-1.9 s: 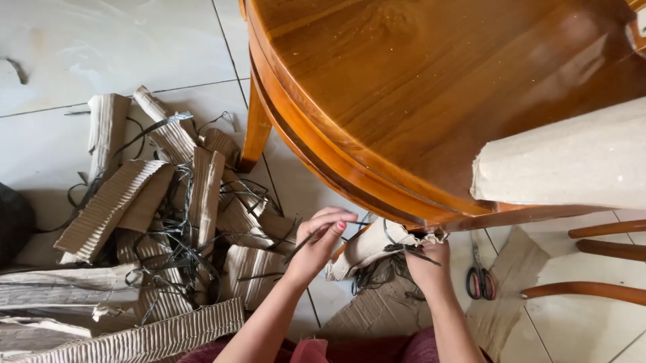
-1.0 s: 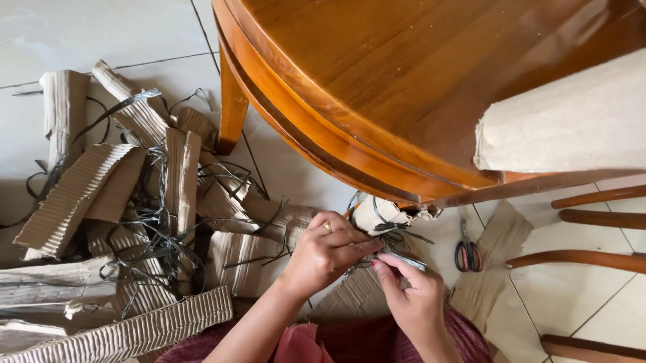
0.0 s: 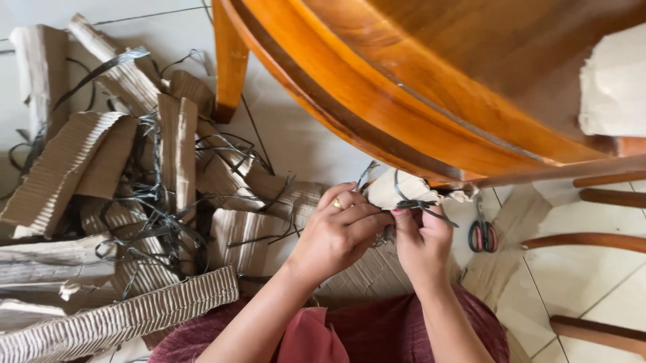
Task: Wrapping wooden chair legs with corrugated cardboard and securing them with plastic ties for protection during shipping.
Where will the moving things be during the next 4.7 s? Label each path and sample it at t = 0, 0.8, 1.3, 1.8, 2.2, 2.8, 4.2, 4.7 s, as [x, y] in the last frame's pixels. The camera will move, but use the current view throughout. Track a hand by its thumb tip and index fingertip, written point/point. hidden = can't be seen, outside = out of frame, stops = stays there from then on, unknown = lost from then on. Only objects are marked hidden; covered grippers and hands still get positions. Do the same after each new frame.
black plastic tie: [390, 213] [358, 183] [352, 187] [349, 197] [357, 190] [366, 183] [337, 178] [348, 173]
left hand: [382, 221]/[386, 221] [348, 187]/[361, 185] [349, 184]/[351, 181] [350, 193]/[353, 191] [338, 204]/[354, 205] [347, 199]/[356, 212] [325, 171]/[318, 173] [338, 183]/[327, 186]
right hand: [392, 202]/[399, 203] [361, 174]/[371, 167] [356, 172]/[368, 161] [349, 197]/[352, 199] [364, 197]/[356, 200] [363, 197]/[354, 201] [351, 206]/[335, 210] [371, 178]/[365, 185]

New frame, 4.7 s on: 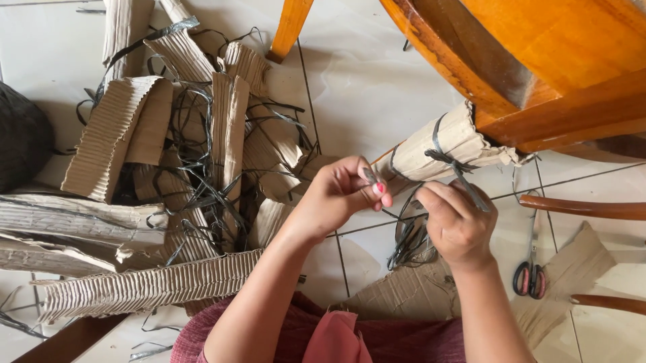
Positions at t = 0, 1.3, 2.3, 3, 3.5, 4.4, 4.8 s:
black plastic tie: [400, 177] [416, 185] [415, 182] [412, 190] [412, 187] [408, 183] [406, 180]
left hand: [387, 186]/[375, 187] [414, 190]/[420, 187] [408, 196]/[413, 190] [414, 199]/[410, 194] [414, 199]/[413, 191] [402, 201]/[406, 196] [402, 206]/[412, 195]
right hand: [425, 186]/[414, 193] [439, 203]/[427, 210] [406, 223]/[405, 214] [421, 202]/[423, 203] [419, 195]/[418, 195] [417, 203]/[419, 189] [423, 226]/[415, 187]

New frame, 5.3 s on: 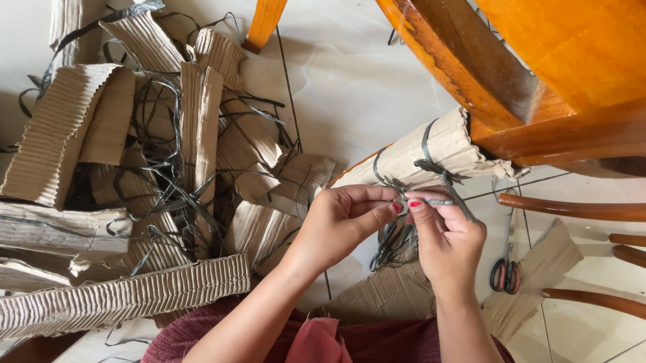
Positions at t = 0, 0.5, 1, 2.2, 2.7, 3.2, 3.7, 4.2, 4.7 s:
black plastic tie: hidden hidden hidden hidden hidden [383, 234] [386, 235] [380, 225] [352, 148]
left hand: [391, 213]/[398, 197] [403, 206]/[398, 195] [397, 205]/[398, 206] [378, 202]/[375, 204] [380, 297]/[381, 281] [379, 318]/[377, 299] [367, 273]/[363, 257] [346, 241]/[341, 226] [334, 172]/[339, 121]
right hand: [413, 197]/[407, 197] [419, 198]/[409, 197] [408, 204]/[402, 198] [442, 190]/[432, 203] [393, 286]/[391, 280] [380, 253]/[379, 251] [384, 254]/[389, 254] [410, 203]/[410, 204] [396, 161]/[389, 162]

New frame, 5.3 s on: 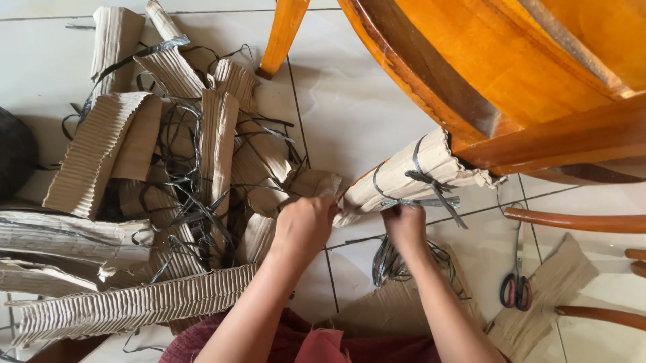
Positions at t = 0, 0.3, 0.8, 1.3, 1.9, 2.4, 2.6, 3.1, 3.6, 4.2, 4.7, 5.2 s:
black plastic tie: [341, 202] [348, 217] [365, 224] [364, 218] [365, 220] [361, 215] [359, 218] [366, 219] [370, 213] stops
left hand: [335, 212]/[329, 215] [346, 236]/[343, 237] [352, 239]/[365, 233] [363, 235]/[365, 234] [360, 221]/[360, 219] [360, 218]/[355, 215] [348, 220]/[341, 224] [354, 225]/[360, 234] [355, 232]/[359, 242] [362, 235]/[365, 240] [349, 227]/[361, 227] [347, 227]/[355, 231]
right hand: [384, 208]/[381, 209] [372, 223]/[370, 222] [362, 241]/[363, 237] [365, 240]/[367, 224] [369, 224]/[363, 228] [362, 225]/[360, 226] [370, 233]/[366, 232] [381, 219]/[377, 219] [400, 205]/[399, 213] [388, 214]/[386, 218] [391, 228]/[384, 225] [384, 214]/[384, 213]

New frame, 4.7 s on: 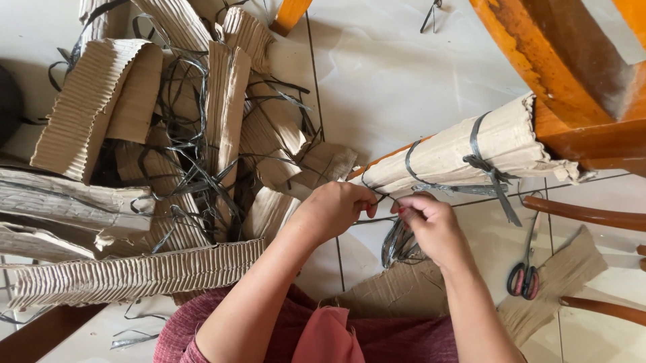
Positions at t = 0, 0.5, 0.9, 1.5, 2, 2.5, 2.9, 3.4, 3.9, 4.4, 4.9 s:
left hand: [360, 207]/[373, 208] [358, 206]/[367, 212] [374, 193]/[378, 203] [385, 192]/[392, 192] [390, 194]/[396, 195] [391, 196]/[388, 193] [392, 198]/[389, 196] [393, 201]/[390, 198] [395, 202]/[393, 201] [394, 201]/[394, 199] [388, 203]/[388, 202]
right hand: [403, 211]/[396, 207] [395, 196]/[396, 194] [399, 195]/[398, 192] [401, 200]/[397, 199] [407, 197]/[403, 199] [394, 220]/[388, 217] [380, 211]/[378, 218] [405, 199]/[405, 195] [396, 201]/[397, 199] [399, 205]/[398, 199] [391, 201]/[391, 198]

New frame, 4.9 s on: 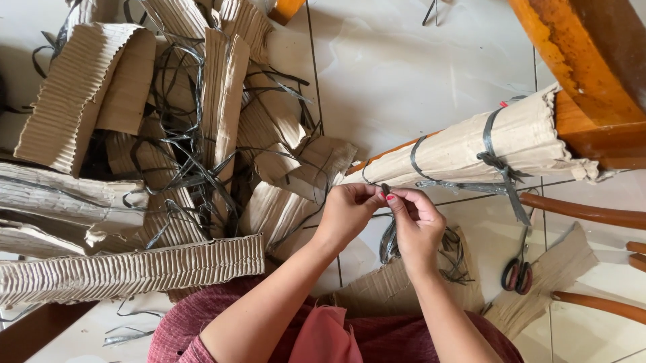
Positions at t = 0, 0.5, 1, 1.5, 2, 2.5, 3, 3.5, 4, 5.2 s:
left hand: [385, 196]/[384, 196] [375, 202]/[380, 195] [382, 198]/[381, 190] [374, 198]/[383, 190] [386, 195]/[386, 191] [379, 189]/[386, 196] [379, 183]/[382, 194] [384, 188]/[385, 202] [389, 279]/[369, 255] [372, 262]/[367, 234]
right hand: [389, 194]/[389, 192] [387, 194]/[387, 192] [393, 197]/[383, 191] [387, 195]/[388, 189] [395, 192]/[390, 196] [389, 189]/[390, 189] [401, 181]/[406, 185] [400, 180]/[403, 182] [427, 287]/[428, 268] [372, 245]/[371, 245]

